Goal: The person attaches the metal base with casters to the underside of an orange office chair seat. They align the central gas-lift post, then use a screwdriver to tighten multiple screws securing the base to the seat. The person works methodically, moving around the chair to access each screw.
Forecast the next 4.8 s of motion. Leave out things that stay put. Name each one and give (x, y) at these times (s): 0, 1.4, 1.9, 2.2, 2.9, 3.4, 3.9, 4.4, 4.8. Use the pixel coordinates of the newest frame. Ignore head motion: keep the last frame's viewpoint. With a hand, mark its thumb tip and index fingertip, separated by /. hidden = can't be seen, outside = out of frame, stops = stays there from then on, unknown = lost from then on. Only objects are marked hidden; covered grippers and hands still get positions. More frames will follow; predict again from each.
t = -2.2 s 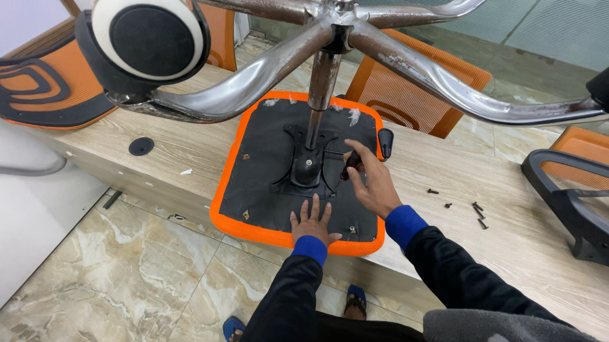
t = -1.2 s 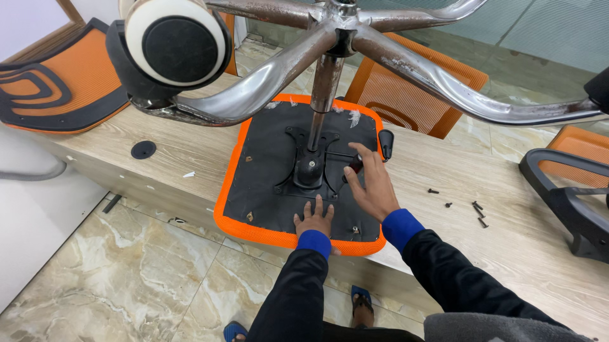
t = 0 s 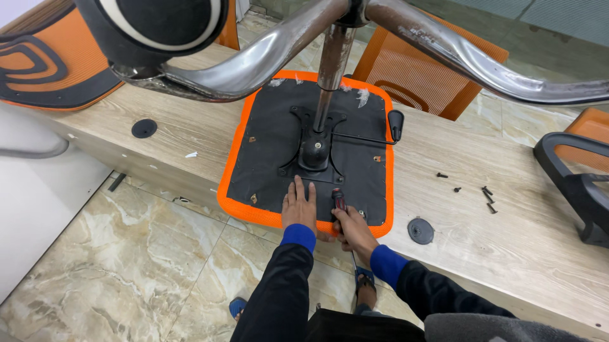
screwdriver with dark red and black handle: (342, 213) (368, 154) (362, 153) (361, 153) (357, 153) (355, 155) (363, 156) (363, 152) (359, 155)
left hand: (322, 239)/(310, 181) (316, 228)/(319, 179) (316, 216)/(317, 178) unknown
right hand: (335, 207)/(334, 215) (369, 156)/(383, 122) (361, 157)/(367, 129) (359, 159)/(365, 130) (356, 152)/(357, 125) (352, 156)/(356, 132) (357, 156)/(370, 130) (364, 149)/(369, 123) (355, 157)/(359, 129)

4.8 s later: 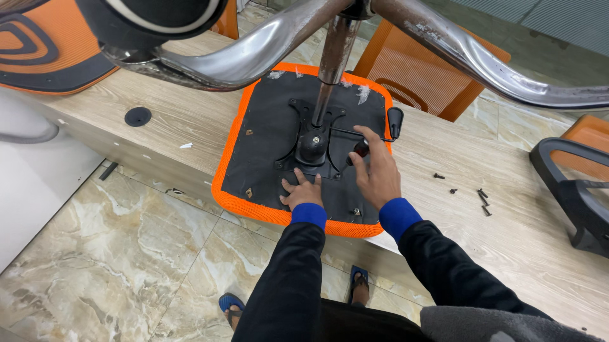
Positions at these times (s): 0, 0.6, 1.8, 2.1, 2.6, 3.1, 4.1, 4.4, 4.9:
right hand: (354, 155)/(359, 126) (356, 146)/(364, 122) (370, 151)/(377, 123) (367, 146)/(374, 118) (359, 152)/(363, 124) (355, 148)/(362, 126) (362, 147)/(365, 127) stops

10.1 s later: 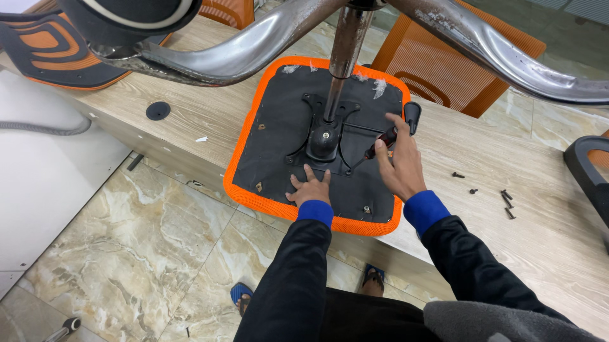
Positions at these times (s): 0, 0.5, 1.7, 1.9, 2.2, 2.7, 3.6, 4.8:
right hand: (378, 143)/(388, 118) (376, 145)/(382, 119) (368, 144)/(378, 126) (374, 143)/(379, 119) (375, 137)/(380, 113) (369, 146)/(374, 123) (373, 142)/(381, 119) (369, 133)/(366, 129)

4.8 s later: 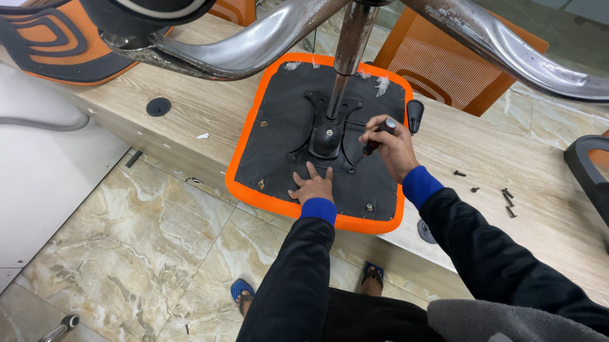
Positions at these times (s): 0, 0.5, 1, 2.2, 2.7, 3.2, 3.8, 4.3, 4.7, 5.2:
screwdriver with dark red and black handle: (373, 144) (363, 143) (371, 147) (367, 144) (369, 143) (365, 143) (364, 142) (377, 143) (368, 146) (359, 145)
right hand: (373, 130)/(370, 126) (372, 115)/(360, 120) (375, 117)/(371, 126) (384, 120)/(368, 126) (395, 117)/(369, 123) (379, 118)/(361, 123) (367, 120)/(364, 119) (377, 137)/(388, 130) (368, 150)/(377, 131) (352, 143)/(365, 132)

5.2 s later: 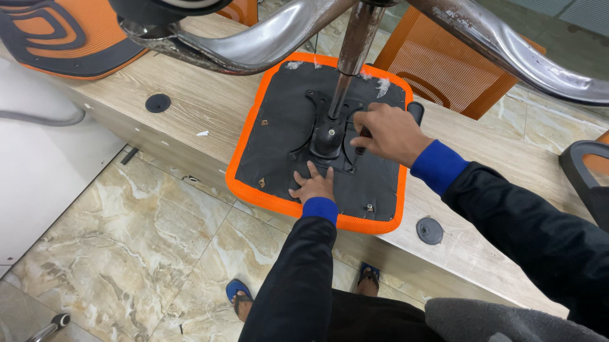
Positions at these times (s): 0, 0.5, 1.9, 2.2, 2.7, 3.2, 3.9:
right hand: (354, 144)/(367, 133) (366, 146)/(387, 140) (377, 156)/(373, 141) (368, 155)/(370, 143) (362, 148)/(362, 130) (356, 141)/(362, 127) (366, 146)/(373, 126)

